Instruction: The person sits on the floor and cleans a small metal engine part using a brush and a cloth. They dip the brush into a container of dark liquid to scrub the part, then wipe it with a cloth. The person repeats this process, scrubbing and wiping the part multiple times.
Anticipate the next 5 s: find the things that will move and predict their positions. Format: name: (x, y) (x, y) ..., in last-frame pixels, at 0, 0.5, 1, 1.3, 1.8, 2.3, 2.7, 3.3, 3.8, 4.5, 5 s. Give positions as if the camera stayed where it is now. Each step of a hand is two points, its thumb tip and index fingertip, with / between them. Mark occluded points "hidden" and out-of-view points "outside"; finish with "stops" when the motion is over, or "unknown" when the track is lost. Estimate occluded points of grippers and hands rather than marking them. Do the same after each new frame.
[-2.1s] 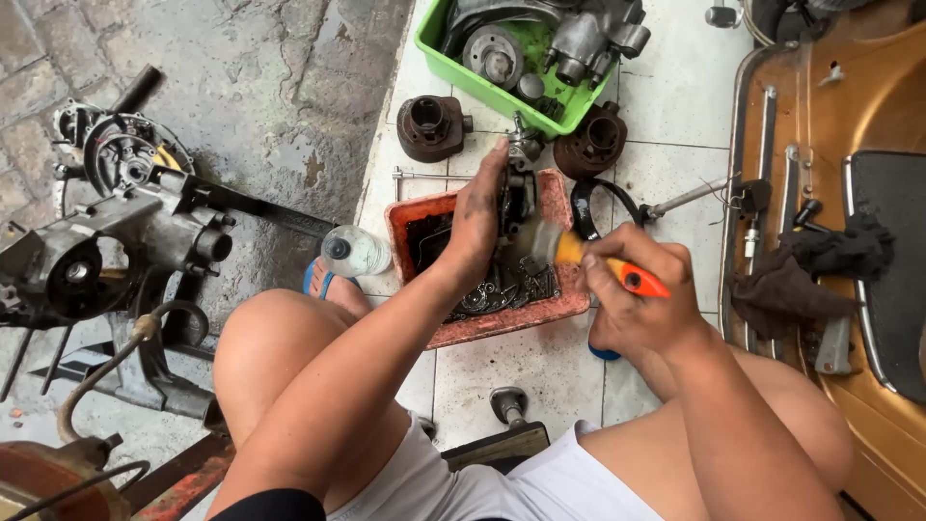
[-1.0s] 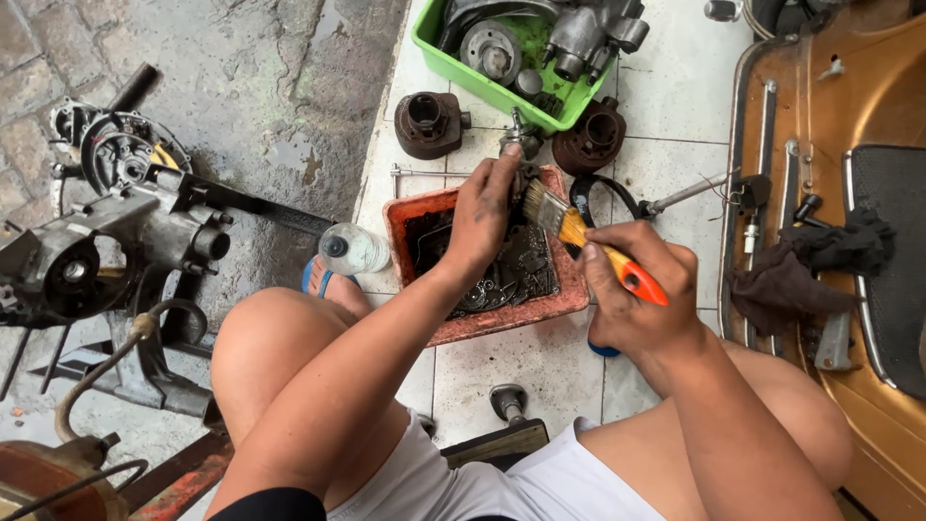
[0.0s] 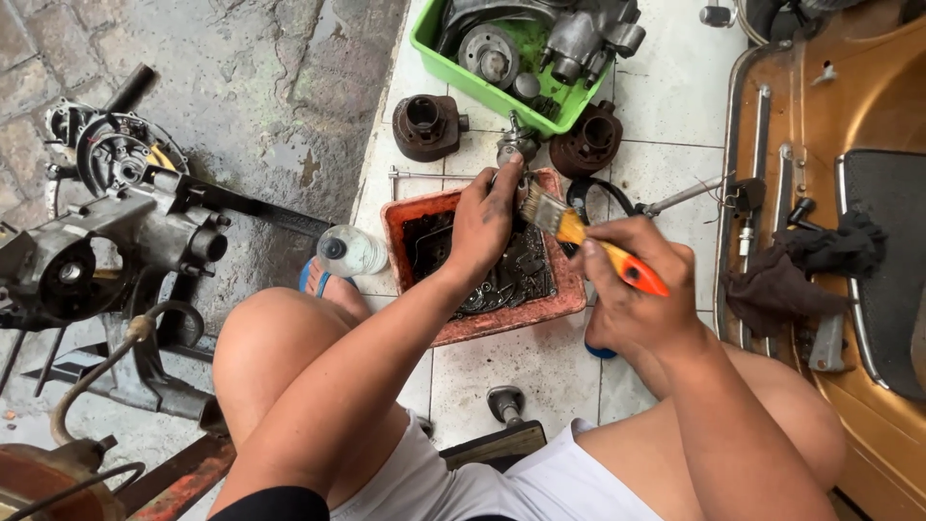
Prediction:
small grey metal engine housing: (515, 203) (510, 235) (536, 236) (607, 250) (721, 243) (684, 191) (633, 186) (535, 178) (532, 131) (541, 107) (495, 102)
orange-handled paintbrush: (584, 240) (536, 285) hidden hidden hidden hidden (515, 310) stops
bunch of brown and black rags: (796, 272) (796, 272) (796, 272) (796, 272) (753, 217) (745, 182) (508, 208) (550, 149) (574, 132) (610, 98) (548, 154)
left hand: (508, 163)/(514, 192) (528, 206)/(505, 226) (564, 245)/(519, 247) (633, 232)/(611, 229) (750, 198)/(736, 219) (694, 137)/(700, 168) (562, 160)/(567, 117) (527, 117)/(533, 144) (550, 108)/(527, 100) (538, 97)/(534, 85) (493, 85)/(488, 68)
right hand: (582, 242)/(576, 237) (548, 309)/(532, 280) (542, 297)/(543, 297) (651, 239)/(660, 237) (779, 240)/(766, 233) outside (574, 221)/(596, 147) (559, 135)/(545, 96) (591, 113)/(562, 101) (641, 75)/(645, 50) (582, 130)/(594, 80)

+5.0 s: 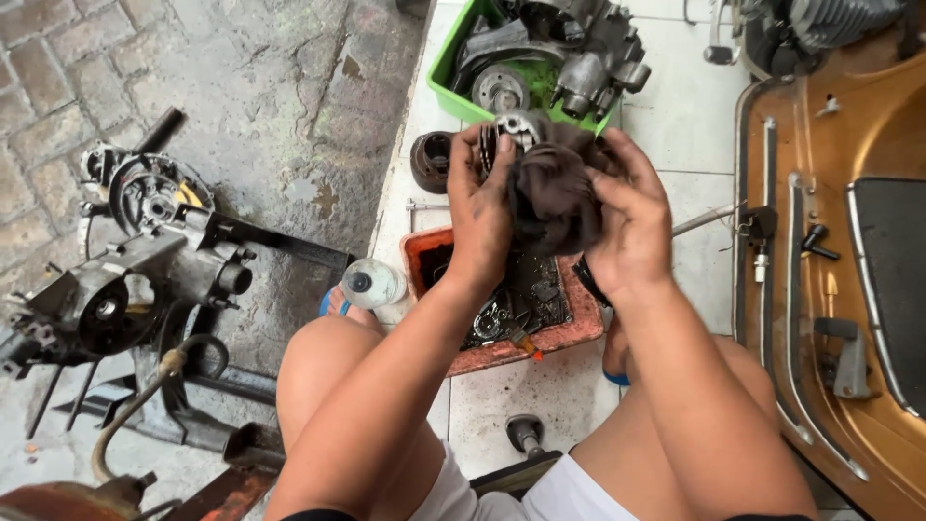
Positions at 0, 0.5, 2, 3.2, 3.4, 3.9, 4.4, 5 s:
small grey metal engine housing: (509, 151) (483, 143) hidden (518, 190) hidden hidden hidden hidden
bunch of brown and black rags: (557, 188) (548, 185) (544, 203) (559, 228) (574, 160) (573, 154) (628, 164) (663, 197)
left hand: (508, 136)/(501, 119) (476, 127)/(475, 114) (515, 191)/(536, 192) (523, 178)/(539, 184) (544, 200)/(540, 177) (514, 205)/(549, 169) (567, 195)/(572, 167) (554, 187)/(562, 190)
right hand: (595, 176)/(604, 127) (586, 210)/(599, 137) (562, 183)/(545, 147) (568, 178)/(578, 149) (526, 219)/(529, 178) (533, 221)/(533, 181) (554, 216)/(554, 178) (568, 204)/(551, 199)

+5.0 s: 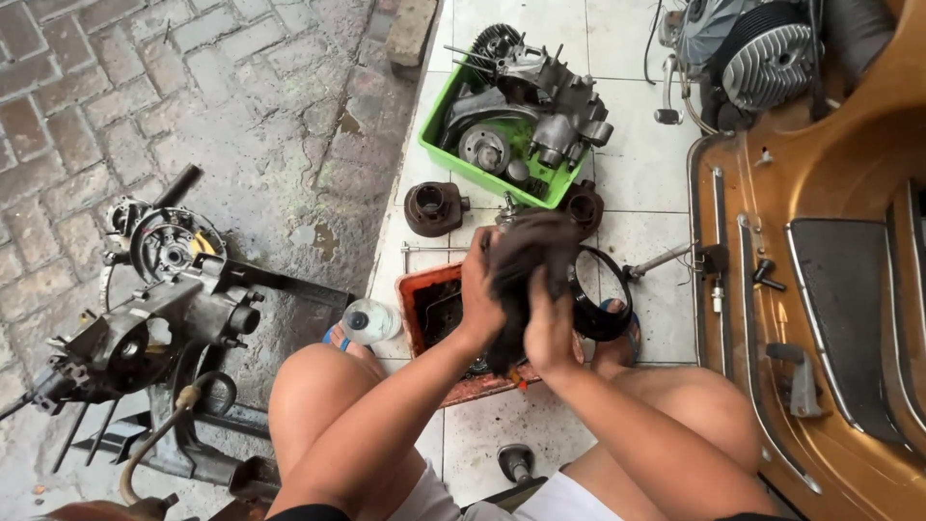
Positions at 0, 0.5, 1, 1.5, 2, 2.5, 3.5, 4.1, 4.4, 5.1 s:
small grey metal engine housing: hidden (523, 240) (509, 241) (495, 242) (463, 227) (438, 215) (497, 212) (481, 226) (475, 211) (471, 225)
bunch of brown and black rags: (528, 272) (552, 233) (518, 244) (545, 219) (480, 234) (467, 276) (556, 241) (547, 232) (488, 247) (504, 257)
left hand: (511, 242)/(520, 243) (522, 250)/(519, 229) (516, 254)/(517, 223) (487, 219)/(505, 215) (491, 209)/(495, 189) (429, 204)/(441, 200) (524, 262)/(494, 171) (469, 184)/(487, 201) (467, 193)/(474, 202) (488, 207)/(461, 218)
right hand: (524, 255)/(513, 249) (575, 214)/(555, 215) (518, 231)/(517, 211) (522, 237)/(513, 226) (495, 259)/(494, 218) (474, 308)/(452, 303) (610, 213)/(583, 203) (565, 250)/(543, 231) (480, 295)/(480, 256) (494, 294)/(529, 229)

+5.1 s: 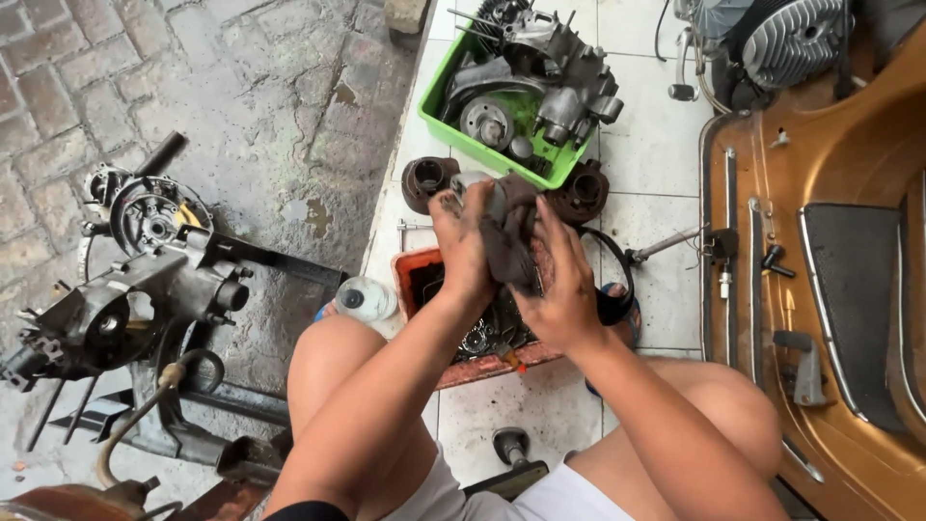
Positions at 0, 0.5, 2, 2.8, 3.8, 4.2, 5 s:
small grey metal engine housing: (477, 200) (497, 194) (504, 223) (481, 226) (490, 233) (494, 236) (493, 241)
bunch of brown and black rags: (512, 234) (547, 229) (534, 284) (577, 250) (502, 274) (563, 239) (548, 244)
left hand: (497, 180)/(466, 192) (487, 162)/(503, 159) (511, 206)/(491, 208) (428, 176)/(441, 178) (488, 211)/(496, 191) (465, 197)/(515, 201) (471, 200)/(516, 207)
right hand: (501, 274)/(541, 204) (552, 233)/(542, 217) (532, 257)/(528, 225) (595, 244)/(599, 193) (483, 297)/(504, 211) (589, 245)/(565, 208) (526, 287)/(528, 221)

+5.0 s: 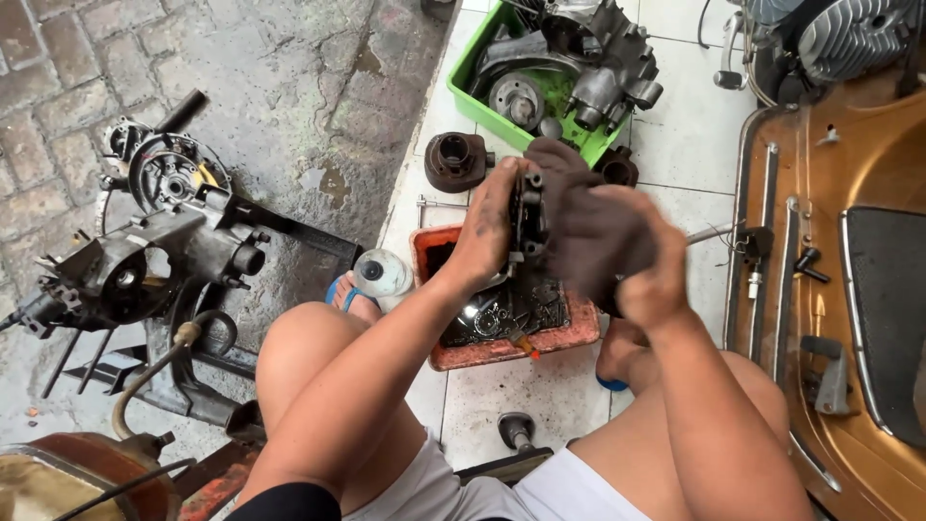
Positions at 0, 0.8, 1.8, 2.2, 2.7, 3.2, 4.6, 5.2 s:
small grey metal engine housing: (528, 217) hidden hidden hidden (523, 235) hidden (511, 231) (518, 220)
bunch of brown and black rags: (586, 224) (525, 222) (546, 208) (506, 205) (520, 200) (562, 178) (533, 186) (527, 207)
left hand: (510, 172)/(555, 183) (529, 159)/(535, 176) (545, 157)/(565, 160) (535, 163)/(559, 166) (520, 156)/(551, 160) (528, 159)/(549, 158) (521, 183)/(521, 186) (537, 198)/(530, 182)
right hand: (559, 268)/(566, 199) (542, 246)/(547, 209) (553, 337)/(569, 206) (517, 262)/(537, 198) (561, 218)/(548, 190) (535, 241)/(547, 224) (493, 268)/(518, 218) (505, 268)/(516, 234)

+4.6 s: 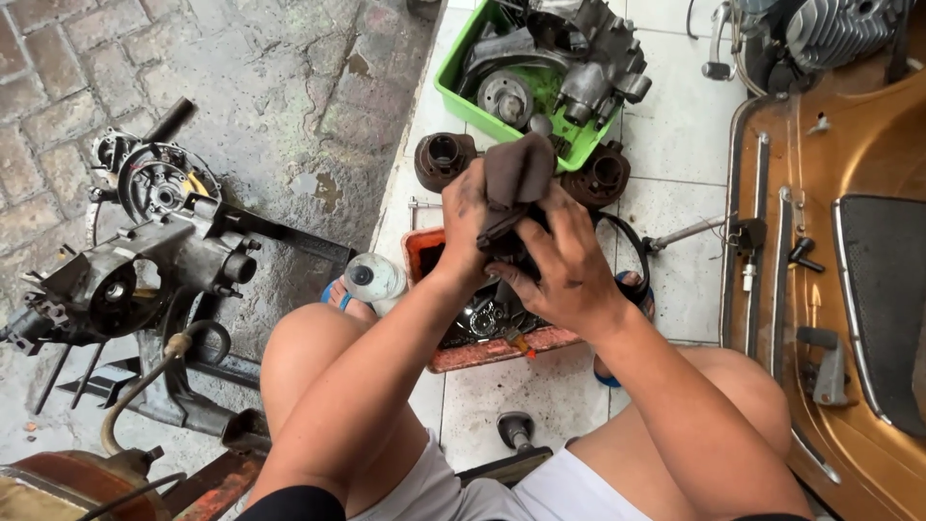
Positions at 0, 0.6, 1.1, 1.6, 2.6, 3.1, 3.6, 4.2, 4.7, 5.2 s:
small grey metal engine housing: (501, 232) (506, 220) (511, 210) (518, 210) (527, 224) (516, 220) (531, 223) (555, 235) (564, 223) (548, 216)
bunch of brown and black rags: (518, 185) (513, 206) (583, 202) (566, 260) (539, 282) (543, 272) (538, 282) (576, 284) (577, 279) (572, 255)
left hand: (508, 182)/(509, 186) (525, 197)/(519, 181) (495, 160)/(520, 164) (511, 159)/(549, 154) (516, 174)/(511, 206) (465, 174)/(494, 169) (529, 183)/(544, 175) (550, 186)/(556, 181) (545, 185)/(546, 187) (549, 176)/(554, 194)
right hand: (481, 269)/(504, 218) (494, 269)/(504, 235) (645, 175)/(651, 140) (556, 233)/(567, 169) (556, 206)/(549, 213) (547, 224)/(530, 189) (553, 228)/(536, 210) (576, 205)/(573, 192) (554, 237)/(586, 198) (561, 238)/(579, 177)

